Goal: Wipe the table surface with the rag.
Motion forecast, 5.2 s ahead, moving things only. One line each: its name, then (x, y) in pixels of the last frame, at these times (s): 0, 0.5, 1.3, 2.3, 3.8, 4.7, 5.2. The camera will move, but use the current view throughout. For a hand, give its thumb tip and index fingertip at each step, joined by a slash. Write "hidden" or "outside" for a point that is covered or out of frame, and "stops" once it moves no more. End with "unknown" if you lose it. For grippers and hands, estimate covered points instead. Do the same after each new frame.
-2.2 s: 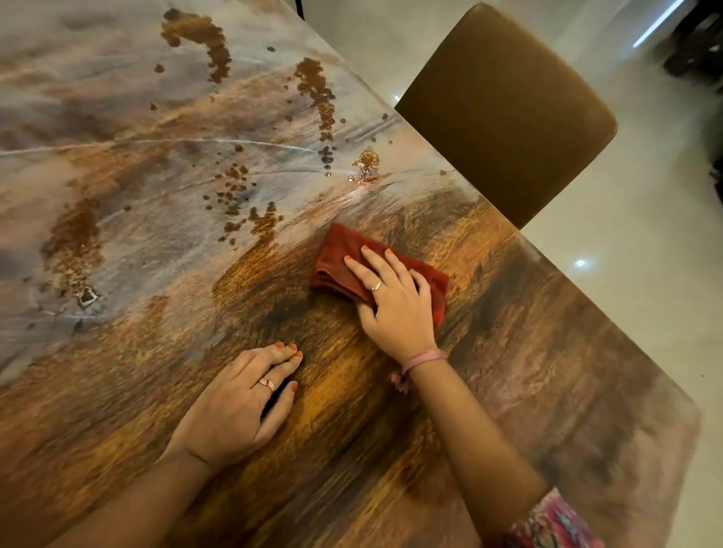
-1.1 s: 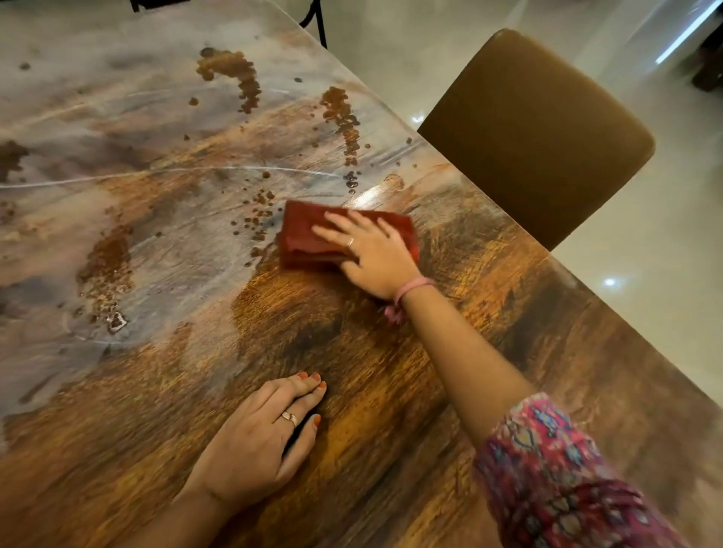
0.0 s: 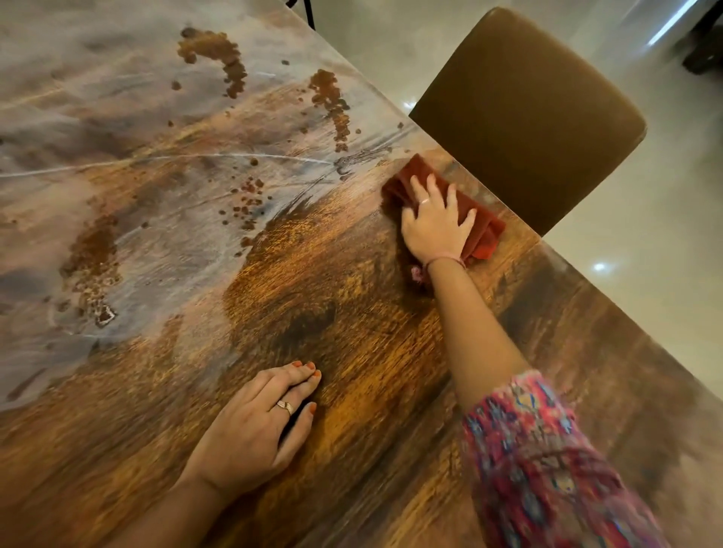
folded red rag: (444, 208) (443, 193) (586, 332) (285, 253) outside outside outside
left hand: (315, 406)/(320, 378) (316, 401)/(322, 377) (315, 404)/(317, 375) (320, 414)/(321, 384) outside outside outside
right hand: (405, 207)/(413, 177) (410, 191)/(414, 159) (552, 310)/(575, 289) (267, 290)/(231, 248) outside outside/(33, 493) outside

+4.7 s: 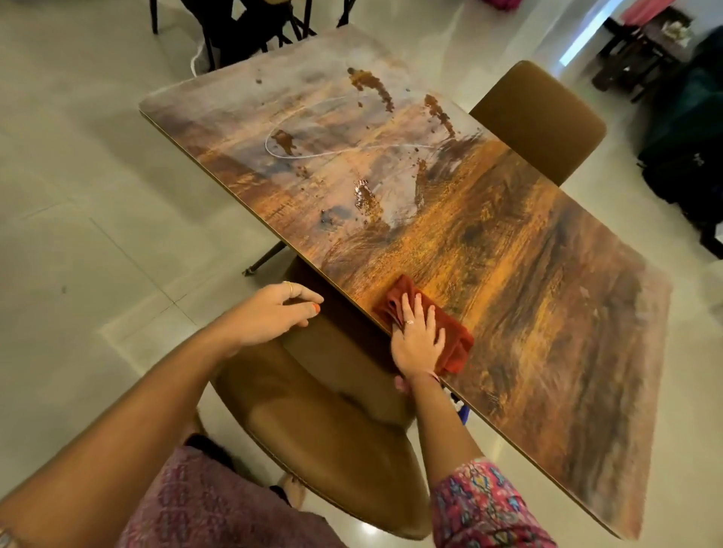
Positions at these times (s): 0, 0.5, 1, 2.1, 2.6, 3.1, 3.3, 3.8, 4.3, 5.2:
folded red rag: (425, 325) (258, 190) (400, 270) (352, 177) (344, 155) (319, 131) (252, 135) (440, 170) (272, 138) (312, 116)
left hand: (320, 303)/(328, 300) (215, 196)/(227, 200) (190, 165)/(203, 170) (249, 113)/(256, 119) (253, 80)/(261, 81) (255, 82)/(263, 80) (266, 75)/(274, 73) (284, 86)/(292, 86) (295, 72)/(304, 70) (332, 74)/(341, 73)
right hand: (396, 327)/(405, 293) (233, 201)/(235, 168) (382, 240)/(411, 246) (328, 162)/(353, 158) (329, 155)/(346, 135) (296, 128)/(316, 115) (217, 140)/(230, 116) (425, 158)/(444, 154) (241, 146)/(239, 130) (281, 113)/(285, 117)

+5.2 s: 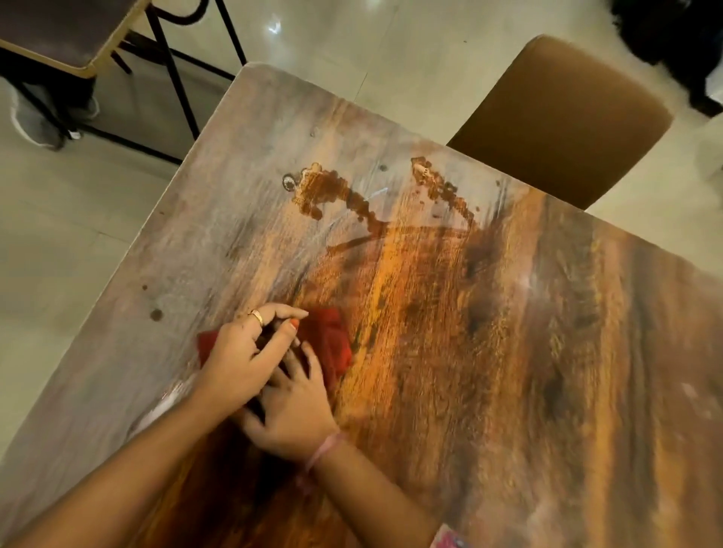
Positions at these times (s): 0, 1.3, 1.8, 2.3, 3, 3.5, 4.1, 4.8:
folded red rag: (278, 348) (514, 200) (347, 205) (501, 186) (418, 249) (439, 190) (415, 296) (389, 171)
left hand: (295, 323)/(311, 315) (395, 359)/(389, 339) (390, 364)/(389, 338) (393, 363)/(388, 337) (395, 359)/(388, 339) (395, 357)/(390, 334) (392, 363)/(387, 339) (220, 247)/(235, 239)
right hand: (235, 405)/(236, 371) (490, 190)/(501, 175) (326, 232)/(315, 206) (470, 171)/(493, 161) (410, 270)/(395, 242) (426, 199)/(423, 174) (400, 327)/(385, 290) (366, 176)/(371, 145)

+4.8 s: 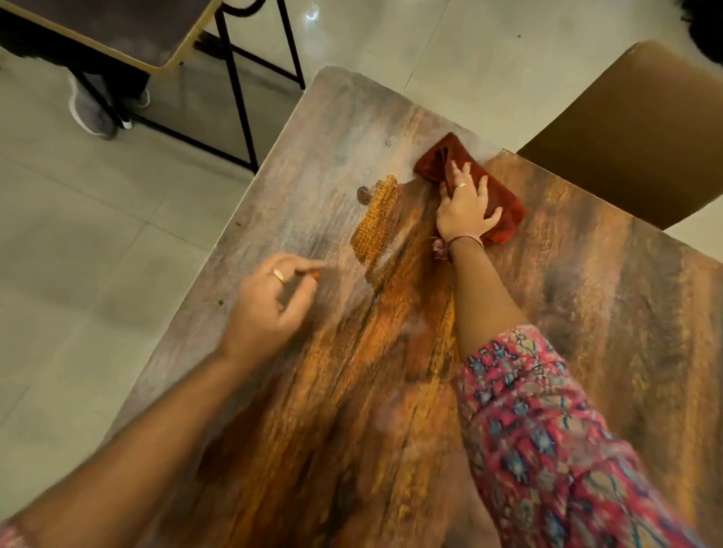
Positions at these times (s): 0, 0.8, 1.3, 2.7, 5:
folded red rag: (469, 189) (436, 146) (299, 265) (319, 115) (410, 113)
left hand: (311, 274)/(324, 265) (261, 215)/(276, 207) (240, 183)/(236, 173) (244, 182)/(258, 187) (244, 181)/(256, 189)
right hand: (444, 192)/(451, 159) (411, 152)/(419, 119) (266, 291)/(269, 254) (290, 118)/(310, 88) (390, 113)/(407, 80)

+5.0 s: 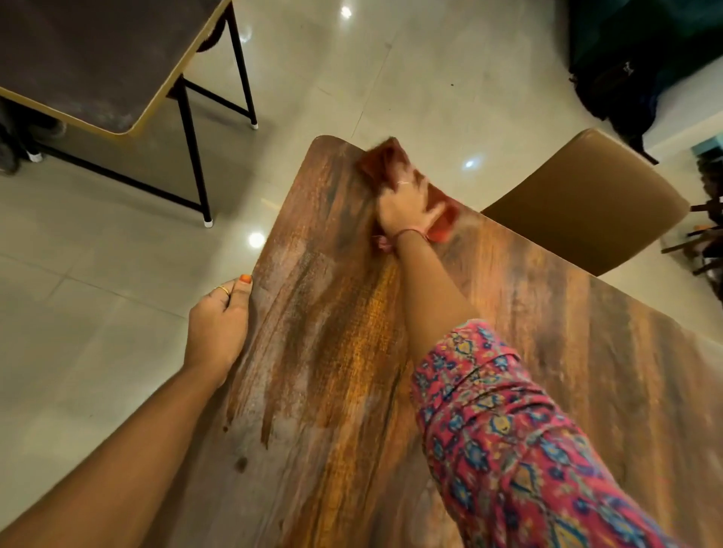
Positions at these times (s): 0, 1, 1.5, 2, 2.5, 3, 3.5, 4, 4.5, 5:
folded red rag: (408, 191) (469, 223) (304, 278) (315, 235) (315, 220) (267, 359) (245, 383) (350, 277) (432, 320) outside
left hand: (242, 275)/(249, 276) (244, 274)/(253, 281) (241, 275)/(259, 294) (235, 272)/(258, 288) (197, 284)/(256, 288) (162, 334)/(221, 346) (149, 352)/(207, 358) (152, 364)/(217, 359) (174, 359)/(224, 349) (175, 357)/(225, 358)
right hand: (389, 191)/(403, 158) (450, 222)/(460, 199) (286, 312)/(276, 259) (291, 248)/(299, 206) (293, 232)/(294, 193) (227, 380)/(229, 335) (215, 412)/(196, 358) (322, 293)/(324, 244) (406, 323)/(420, 287) outside/(293, 527)

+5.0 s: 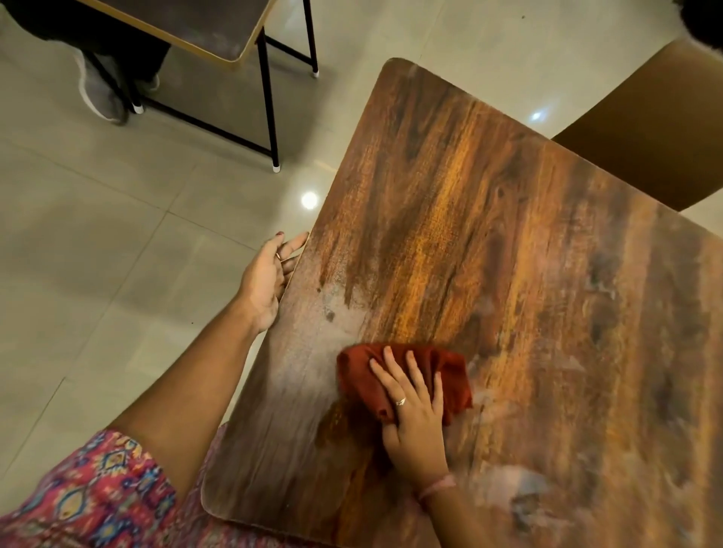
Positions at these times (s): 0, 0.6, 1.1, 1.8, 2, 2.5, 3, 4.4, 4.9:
folded red rag: (404, 382) (369, 363) (362, 195) (346, 213) (318, 284) (362, 250) (318, 427) (323, 327) (265, 491)
left hand: (281, 234)/(316, 239) (273, 234)/(312, 239) (262, 237)/(307, 243) (239, 287)/(285, 296) (231, 295)/(279, 306) (214, 368)/(257, 365) (196, 407)/(241, 393) (193, 420)/(235, 415) (191, 412)/(236, 409)
right hand: (381, 406)/(370, 357) (349, 395)/(333, 342) (342, 208)/(334, 168) (323, 225)/(314, 197) (299, 313)/(281, 269) (339, 259)/(336, 221) (310, 467)/(281, 422) (263, 309)/(307, 274) (198, 533)/(223, 466)

